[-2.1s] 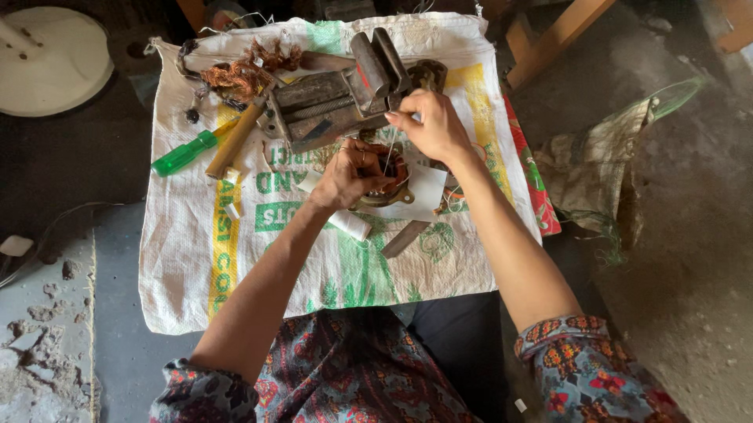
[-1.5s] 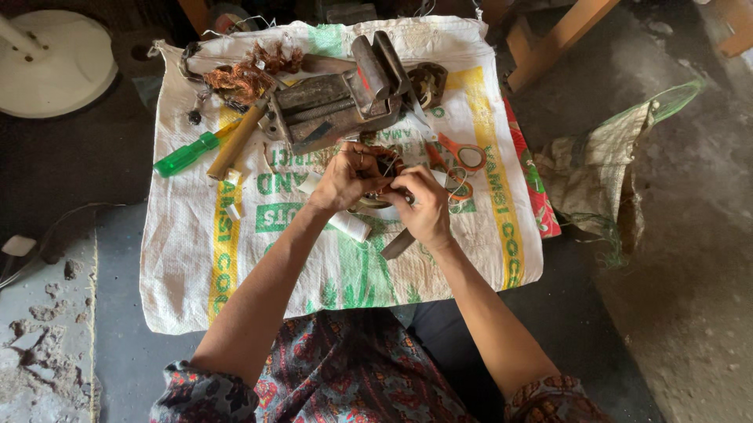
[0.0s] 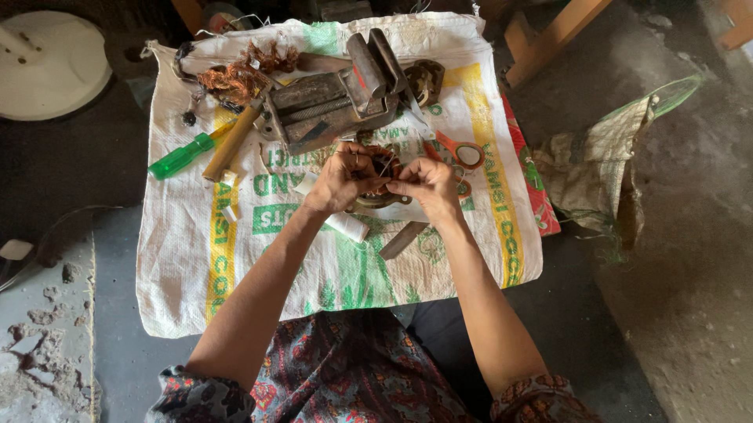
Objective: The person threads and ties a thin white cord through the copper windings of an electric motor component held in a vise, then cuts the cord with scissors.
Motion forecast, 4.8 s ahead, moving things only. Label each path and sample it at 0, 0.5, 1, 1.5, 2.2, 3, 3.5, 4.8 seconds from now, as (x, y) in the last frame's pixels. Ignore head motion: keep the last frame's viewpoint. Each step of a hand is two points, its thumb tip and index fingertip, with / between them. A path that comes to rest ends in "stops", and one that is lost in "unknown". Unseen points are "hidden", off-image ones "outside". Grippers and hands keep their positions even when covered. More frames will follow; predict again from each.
left hand: (383, 186)/(373, 184) (381, 184)/(382, 175) (384, 185)/(378, 179) (386, 186)/(377, 179) (385, 190)/(383, 178) (385, 203)/(384, 172) (383, 202)/(382, 170) (384, 205)/(376, 186)
right hand: (392, 185)/(401, 178) (387, 190)/(401, 183) (388, 198)/(406, 179) (392, 192)/(397, 182) (392, 175)/(397, 172) (372, 171)/(374, 168) (385, 171)/(371, 169) (387, 178)/(394, 166)

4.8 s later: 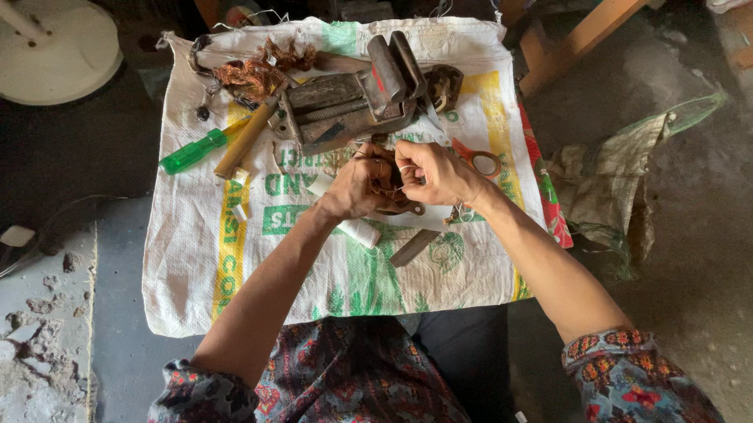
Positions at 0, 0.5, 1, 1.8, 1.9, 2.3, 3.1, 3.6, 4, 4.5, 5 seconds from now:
thin white cord: (393, 179) (399, 173) (405, 168) (392, 196) (390, 198) (384, 205) (404, 212) (409, 222) (411, 226) stops
motor stator with copper windings: (387, 184) (390, 184) (396, 183) (397, 175) (396, 170) (397, 174) stops
left hand: (399, 210)/(392, 190) (398, 209)/(394, 189) (402, 194)/(397, 188) (390, 186)/(391, 180) (396, 192)/(390, 179) (389, 186)/(388, 181) (397, 189)/(391, 184) stops
right hand: (405, 182)/(413, 171) (406, 184)/(417, 172) (404, 173)/(412, 164) (331, 298)/(361, 277) (366, 249)/(382, 237) (450, 185)/(452, 164) (455, 274)/(447, 258) (444, 165)/(456, 167) (470, 159)/(474, 163) (445, 223)/(445, 216) (440, 236)/(440, 233)

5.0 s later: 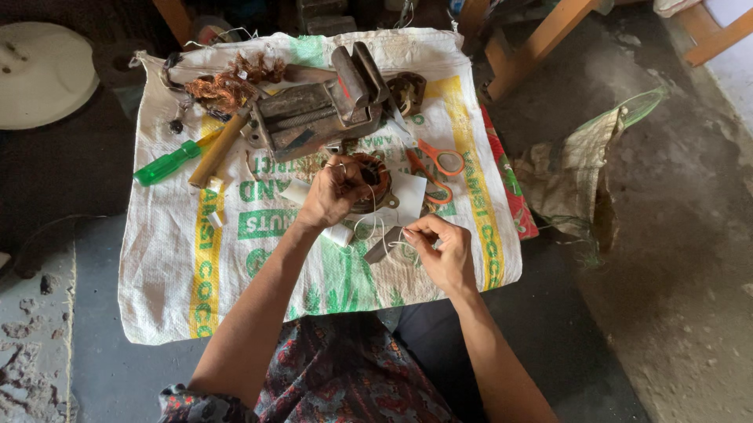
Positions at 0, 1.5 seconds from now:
right hand: (407, 235)/(406, 232) (386, 221)/(386, 217)

